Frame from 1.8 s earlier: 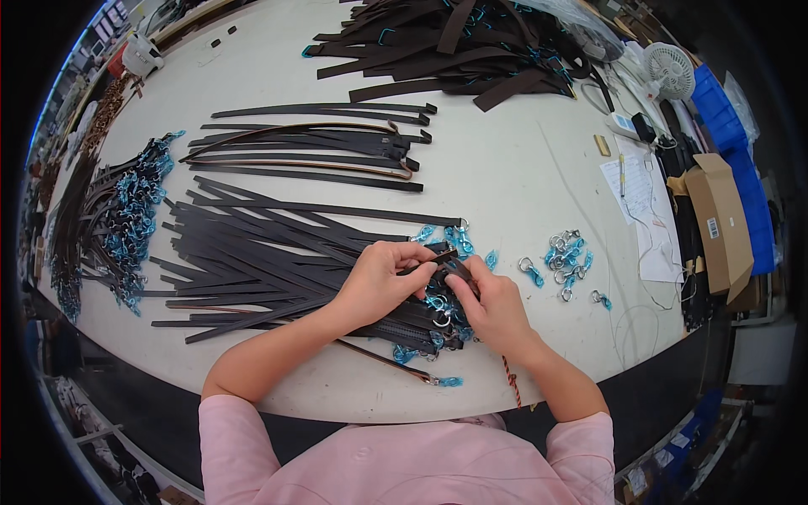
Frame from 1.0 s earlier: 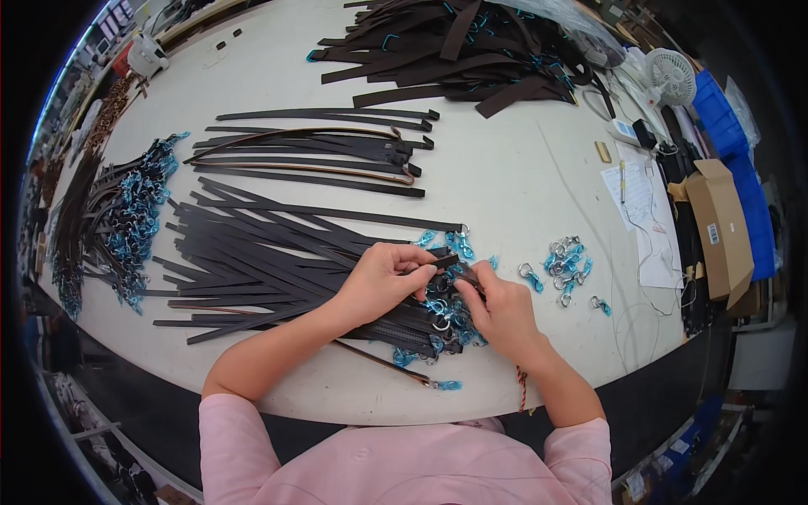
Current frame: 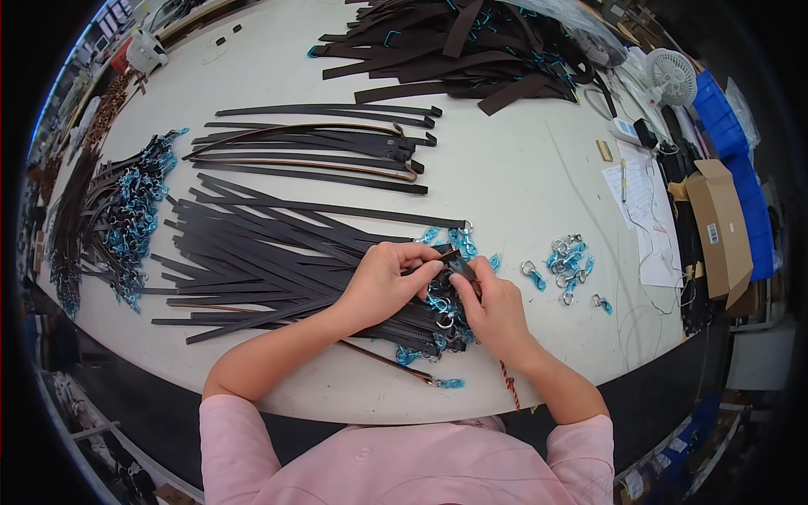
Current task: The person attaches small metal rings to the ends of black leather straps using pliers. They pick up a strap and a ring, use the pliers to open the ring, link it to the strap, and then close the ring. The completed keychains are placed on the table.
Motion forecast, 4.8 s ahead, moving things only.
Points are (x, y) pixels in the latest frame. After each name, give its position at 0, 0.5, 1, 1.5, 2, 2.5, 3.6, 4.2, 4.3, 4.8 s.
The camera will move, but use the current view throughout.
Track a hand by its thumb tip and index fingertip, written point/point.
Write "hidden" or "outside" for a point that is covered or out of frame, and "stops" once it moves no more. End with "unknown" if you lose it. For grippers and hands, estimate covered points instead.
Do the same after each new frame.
small metal snips with cord: (466, 273) (461, 271) (481, 263) (472, 274) (465, 275) (494, 294) (505, 283) (499, 265) (497, 263) (493, 270)
black leather strap with folded end: (303, 289) (301, 289) (304, 288) (304, 289) (281, 297) (310, 310) (301, 305) (300, 293) (303, 291) (311, 280)
left hand: (436, 268)/(438, 267) (437, 267)/(440, 267) (437, 268)/(441, 270) (437, 269)/(440, 270) (442, 274)/(443, 269) (442, 295)/(443, 276) (443, 312)/(447, 295) (438, 291)/(444, 271) (437, 287)/(443, 271) (381, 185)/(385, 181)
right hand: (453, 280)/(468, 280) (454, 278)/(468, 277) (462, 273)/(475, 272) (457, 282)/(472, 276) (458, 285)/(472, 285) (466, 299)/(472, 264) (482, 288)/(483, 296) (480, 268)/(475, 279) (480, 266)/(473, 277) (472, 267)/(475, 280)

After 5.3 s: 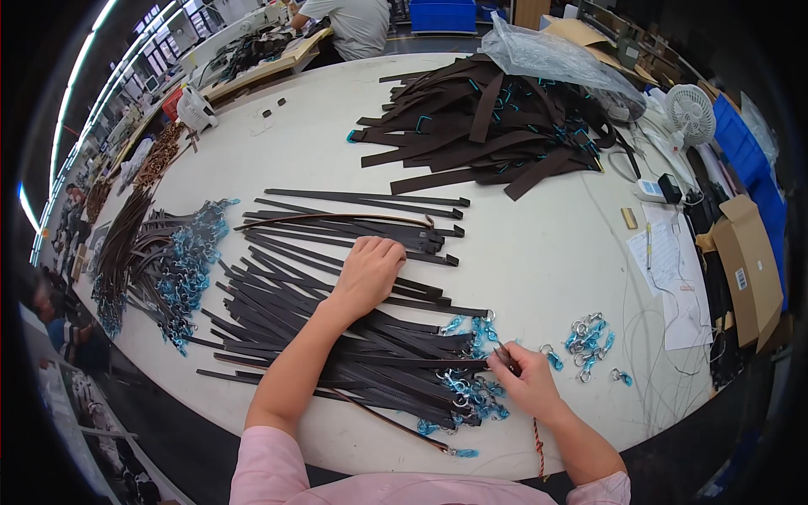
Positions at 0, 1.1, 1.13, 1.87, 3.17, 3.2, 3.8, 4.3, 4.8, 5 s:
small metal snips with cord: (509, 361) (504, 366) (503, 364) (525, 353) (512, 368) (513, 368) (499, 360) (528, 340) (526, 350) (527, 351)
black strap with brown edge: (338, 240) (361, 179) (360, 185) hidden (365, 192) stops
left hand: (401, 265)/(400, 261) (421, 184)/(425, 179) (427, 189)/(431, 184) (397, 210)/(391, 196) (406, 274)/(388, 214) (407, 271)/(388, 214) (400, 263)/(393, 224) (470, 356)/(484, 343) (466, 365)/(469, 350) (465, 366)/(468, 353)
right hand: (489, 362)/(498, 366) (487, 368)/(496, 367) (486, 368)/(496, 366) (502, 355)/(509, 359) (493, 367)/(498, 370) (494, 367)/(498, 370) (483, 364)/(493, 361) (507, 341)/(498, 347) (503, 354)/(498, 353) (504, 354)/(501, 353)

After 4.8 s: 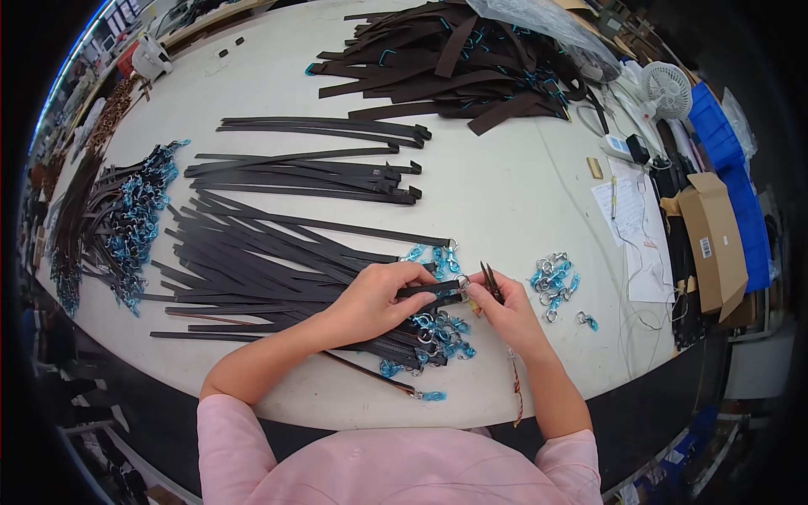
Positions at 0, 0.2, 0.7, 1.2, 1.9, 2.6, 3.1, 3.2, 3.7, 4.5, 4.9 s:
small metal snips with cord: (492, 285) (494, 287) (473, 300) (464, 298) (455, 289) (456, 290) (457, 289) (457, 288) (449, 287) stops
right hand: (468, 288)/(462, 288) (469, 288)/(465, 288) (476, 294)/(477, 282) (455, 304)/(460, 295) (446, 299)/(460, 297) stops

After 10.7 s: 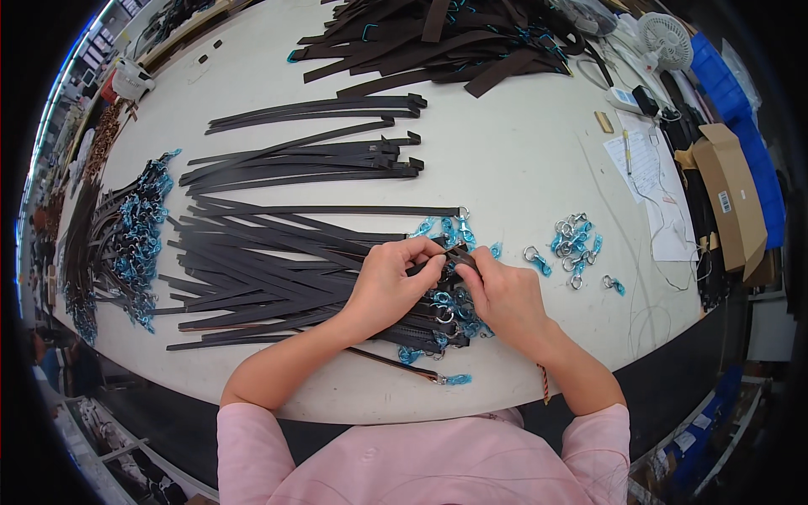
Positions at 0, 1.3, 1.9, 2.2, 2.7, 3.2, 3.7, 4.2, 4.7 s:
small metal snips with cord: (465, 260) (458, 262) (458, 260) (458, 260) (457, 259) (482, 245) (494, 252) (494, 258) (506, 254)
left hand: (439, 264)/(439, 263) (439, 262)/(441, 261) (439, 261)/(439, 262) (438, 261)/(440, 261) (439, 261)/(443, 261) (443, 266)/(451, 250) (452, 265)/(453, 267) (455, 271)/(454, 276) (444, 271)/(449, 264)
right hand: (459, 270)/(474, 267) (456, 273)/(473, 275) (456, 270)/(472, 272) (455, 271)/(473, 273) (457, 266)/(473, 267) (461, 252)/(456, 242) (469, 260)/(467, 254) (469, 267)/(468, 258) (482, 262)/(492, 226)

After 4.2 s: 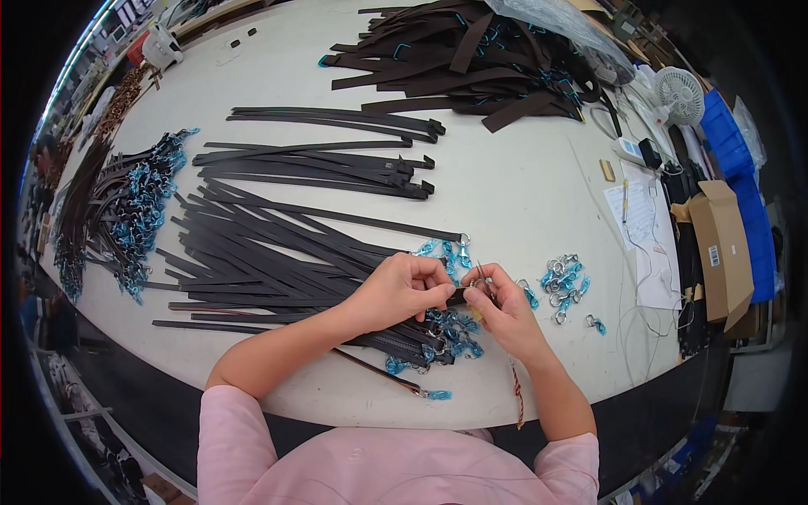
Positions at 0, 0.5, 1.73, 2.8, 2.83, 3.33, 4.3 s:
small metal snips with cord: (487, 285) (499, 283) (476, 298) (470, 296) (471, 296) (497, 279) (469, 290)
left hand: (450, 292)/(448, 297) (439, 291)/(444, 285) (440, 292)/(443, 287) (441, 289)/(441, 286) (441, 289)/(440, 287) (440, 283)/(439, 283) (441, 280)/(443, 278)
right hand: (464, 291)/(463, 282) (476, 287)/(490, 255) (470, 304)/(472, 274) (467, 302)/(470, 268) (466, 302)/(470, 267) (479, 280)/(489, 247) (461, 295)/(473, 275)

